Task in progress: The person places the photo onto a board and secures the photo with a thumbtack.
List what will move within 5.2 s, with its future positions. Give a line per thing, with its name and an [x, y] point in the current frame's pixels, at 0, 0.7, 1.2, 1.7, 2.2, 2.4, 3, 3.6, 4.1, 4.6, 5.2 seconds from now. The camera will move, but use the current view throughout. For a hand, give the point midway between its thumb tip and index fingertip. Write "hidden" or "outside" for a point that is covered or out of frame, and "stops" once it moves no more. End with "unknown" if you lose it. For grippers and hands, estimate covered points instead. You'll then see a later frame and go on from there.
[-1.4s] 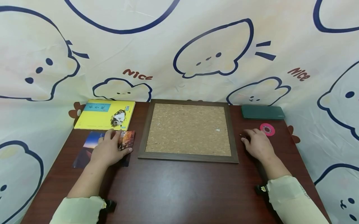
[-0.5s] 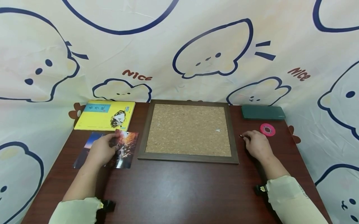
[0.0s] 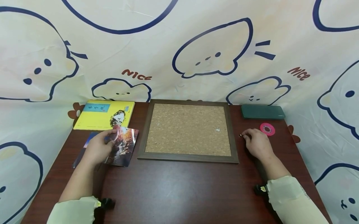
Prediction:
autumn forest stream photo: [122, 147] [123, 141] [131, 136] [141, 135] [152, 134] [156, 132] [163, 130] [168, 129] stops
small brass thumbtack: [243, 136] [237, 134] [230, 132] [224, 131] [215, 130] [211, 129] [201, 128] [192, 126] [187, 125] [180, 121] [174, 117]
left hand: [111, 136] [113, 129] [121, 126] [133, 126] [144, 125] [147, 124] [155, 123] [160, 122] [162, 124] stops
right hand: [241, 135] [235, 133] [228, 131] [221, 130] [212, 129] [209, 129] [199, 127] [189, 124] [183, 124] [177, 121] [170, 117]

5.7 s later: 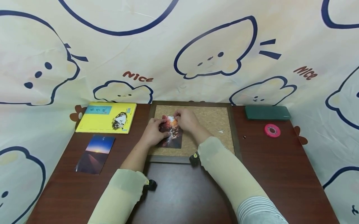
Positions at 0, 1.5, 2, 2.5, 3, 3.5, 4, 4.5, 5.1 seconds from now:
left hand: [164, 127] [164, 127] [164, 126] [165, 126] [164, 127] [161, 132] [157, 135] [150, 138] [138, 139]
right hand: [172, 117] [170, 116] [170, 118] [170, 119] [175, 123] [181, 128] [193, 133] [202, 136] [215, 137]

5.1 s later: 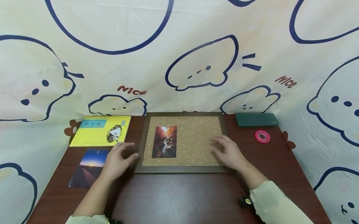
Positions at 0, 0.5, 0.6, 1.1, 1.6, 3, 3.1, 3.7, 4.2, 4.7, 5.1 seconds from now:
blue sunset road photo: [89, 168] [89, 168] [89, 168] [89, 168] [95, 160] [97, 165] [98, 165] [105, 158] [115, 154] [127, 150] [137, 144]
small brass thumbtack: [236, 143] [236, 143] [236, 143] [236, 143] [237, 143] [237, 143] [237, 143] [235, 142] [230, 140] [224, 140] [219, 139]
left hand: [132, 149] [118, 151] [115, 151] [103, 154] [94, 156] [91, 154] [92, 153] [97, 147] [108, 143] [114, 140] [125, 139]
right hand: [208, 144] [219, 144] [221, 144] [229, 141] [233, 143] [234, 143] [234, 143] [232, 141] [227, 140] [222, 139] [217, 139]

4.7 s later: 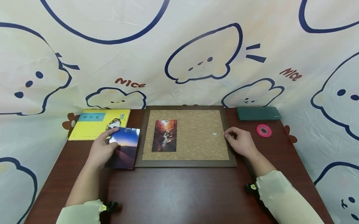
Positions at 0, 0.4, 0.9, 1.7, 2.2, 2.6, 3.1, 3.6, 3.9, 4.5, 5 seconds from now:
blue sunset road photo: [123, 148] [135, 143] [145, 141] [162, 139] [172, 138] [179, 138] [188, 138] [192, 137] stops
small brass thumbtack: [225, 135] [220, 134] [216, 134] [209, 131] [202, 131] [199, 130] [195, 128] [194, 125] [192, 123] stops
left hand: [113, 135] [124, 134] [136, 132] [153, 131] [162, 130] [170, 130] [179, 131] [182, 129] stops
right hand: [223, 134] [218, 134] [214, 133] [205, 131] [199, 130] [196, 130] [191, 130] [190, 125] [189, 123] stops

